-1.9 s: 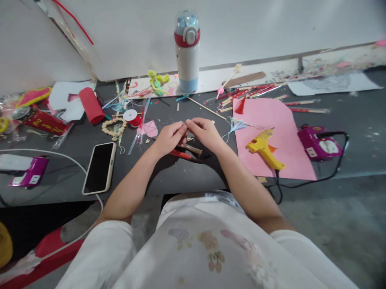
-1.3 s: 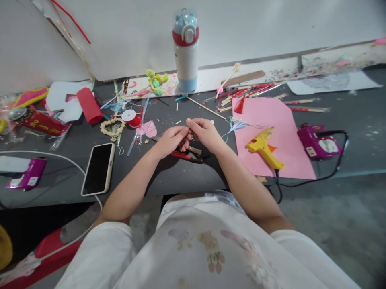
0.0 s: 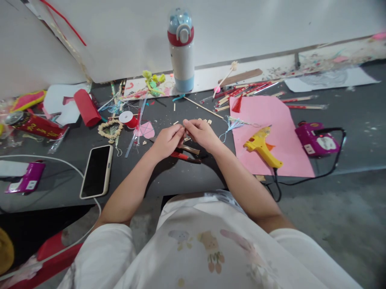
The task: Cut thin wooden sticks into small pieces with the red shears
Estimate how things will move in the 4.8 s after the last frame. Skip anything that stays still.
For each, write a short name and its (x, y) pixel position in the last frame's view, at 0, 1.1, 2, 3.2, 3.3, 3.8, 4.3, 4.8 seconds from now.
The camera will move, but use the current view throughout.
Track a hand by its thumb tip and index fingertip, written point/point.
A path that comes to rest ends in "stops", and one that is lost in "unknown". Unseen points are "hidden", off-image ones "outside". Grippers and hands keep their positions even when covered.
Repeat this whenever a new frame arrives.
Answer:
short thin wooden stick: hidden (185, 127) (184, 127) (182, 127) (182, 126) (172, 124) (177, 133) (177, 133)
left hand: (187, 127)/(182, 139) (187, 127)/(184, 137) (185, 130)/(182, 139) (186, 126)/(181, 138) (186, 126)/(181, 137) (172, 121)/(170, 129) (175, 129)/(176, 130) (174, 130)/(175, 128)
right hand: (181, 118)/(188, 135) (182, 117)/(189, 135) (182, 118)/(188, 135) (181, 114)/(190, 132) (181, 114)/(190, 131) (186, 114)/(189, 128) (186, 125)/(186, 126) (191, 124)/(189, 125)

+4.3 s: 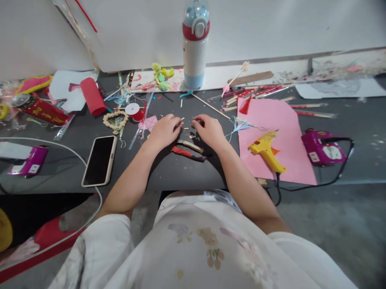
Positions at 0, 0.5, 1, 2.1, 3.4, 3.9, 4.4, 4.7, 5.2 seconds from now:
tiny wooden stick piece: (182, 119) (182, 119) (182, 119) (182, 119) (185, 122) (185, 122) (187, 125) stops

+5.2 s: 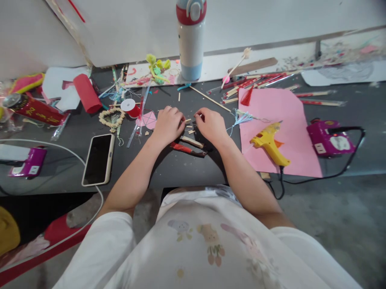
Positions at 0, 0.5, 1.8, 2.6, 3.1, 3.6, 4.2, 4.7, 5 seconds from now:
short thin wooden stick: (179, 96) (179, 96) (179, 96) (179, 96) (179, 96) (177, 98) (175, 100) (180, 113) (183, 111)
tiny wooden stick piece: (188, 120) (189, 127) (190, 130) hidden hidden hidden hidden hidden hidden
left hand: (185, 122)/(183, 122) (185, 126)/(187, 126) (163, 113)/(164, 118) (167, 116)/(168, 121) (169, 117)/(170, 123) (169, 118)/(171, 123) (165, 111)/(169, 105) (177, 115)/(180, 113) (176, 112)/(179, 112)
right hand: (197, 115)/(195, 117) (198, 116)/(195, 117) (196, 121)/(192, 122) (190, 123)/(192, 127) (182, 97)/(184, 99) (179, 95)/(183, 94) (176, 100)/(178, 102) (180, 115)/(181, 114) (192, 103)/(189, 109)

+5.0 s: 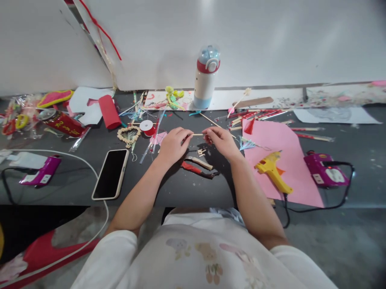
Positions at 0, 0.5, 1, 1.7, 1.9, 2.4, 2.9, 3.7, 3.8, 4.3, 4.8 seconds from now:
red-handled shears: (196, 165) (196, 165) (196, 165) (187, 162) (187, 162) (187, 157) (195, 134) (192, 135) stops
short thin wooden stick: (197, 135) (197, 136) (196, 136) (180, 126) (180, 126) (183, 122) (172, 117) (170, 122) stops
left hand: (191, 136)/(193, 135) (192, 138)/(194, 135) (192, 137)/(192, 137) (175, 129)/(176, 130) (175, 129)/(176, 130) (177, 126)/(176, 126) (169, 120)/(168, 124) (169, 123)/(169, 125) stops
right hand: (206, 130)/(202, 134) (201, 136)/(201, 137) (202, 136)/(200, 136) (190, 170)/(197, 165) (193, 173)/(195, 166) (192, 160)/(196, 162) (201, 135)/(202, 143) (199, 137)/(200, 145) (198, 137)/(200, 145) (197, 137)/(198, 145) (196, 138)/(198, 147)

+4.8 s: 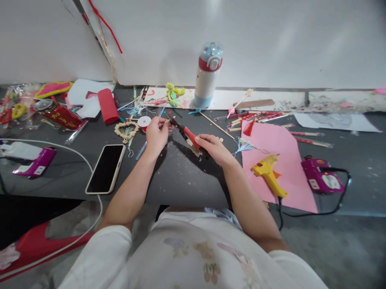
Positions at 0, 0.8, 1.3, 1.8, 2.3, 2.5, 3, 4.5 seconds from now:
red-handled shears: (188, 134) (186, 137) (186, 132) (185, 130) (185, 130) (185, 131) (181, 134) (180, 132)
short thin wooden stick: (171, 120) (172, 118) (170, 111) hidden hidden hidden (167, 111) (166, 109)
left hand: (168, 120)/(168, 122) (169, 119)/(168, 121) (171, 115)/(167, 116) (189, 127)/(187, 127) (191, 130)/(187, 129) (184, 124)/(182, 129) (165, 114)/(165, 118) (167, 114)/(163, 114)
right hand: (194, 137)/(195, 146) (188, 146)/(187, 141) (188, 142)/(186, 136) (187, 141)/(186, 132) (182, 146)/(184, 142) (183, 147)/(185, 144) (181, 154)/(181, 146) (186, 143)/(182, 148)

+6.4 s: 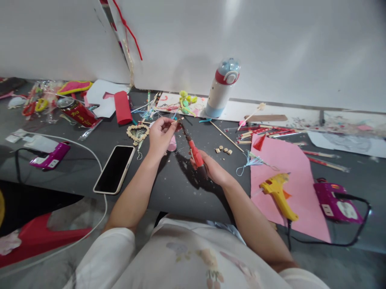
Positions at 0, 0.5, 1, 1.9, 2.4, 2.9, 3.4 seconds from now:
left hand: (180, 122)/(174, 123) (178, 123)/(175, 124) (184, 124)/(181, 125) (205, 145)/(201, 149) (204, 144)/(202, 144) (185, 125)/(186, 126) (177, 120)/(175, 121)

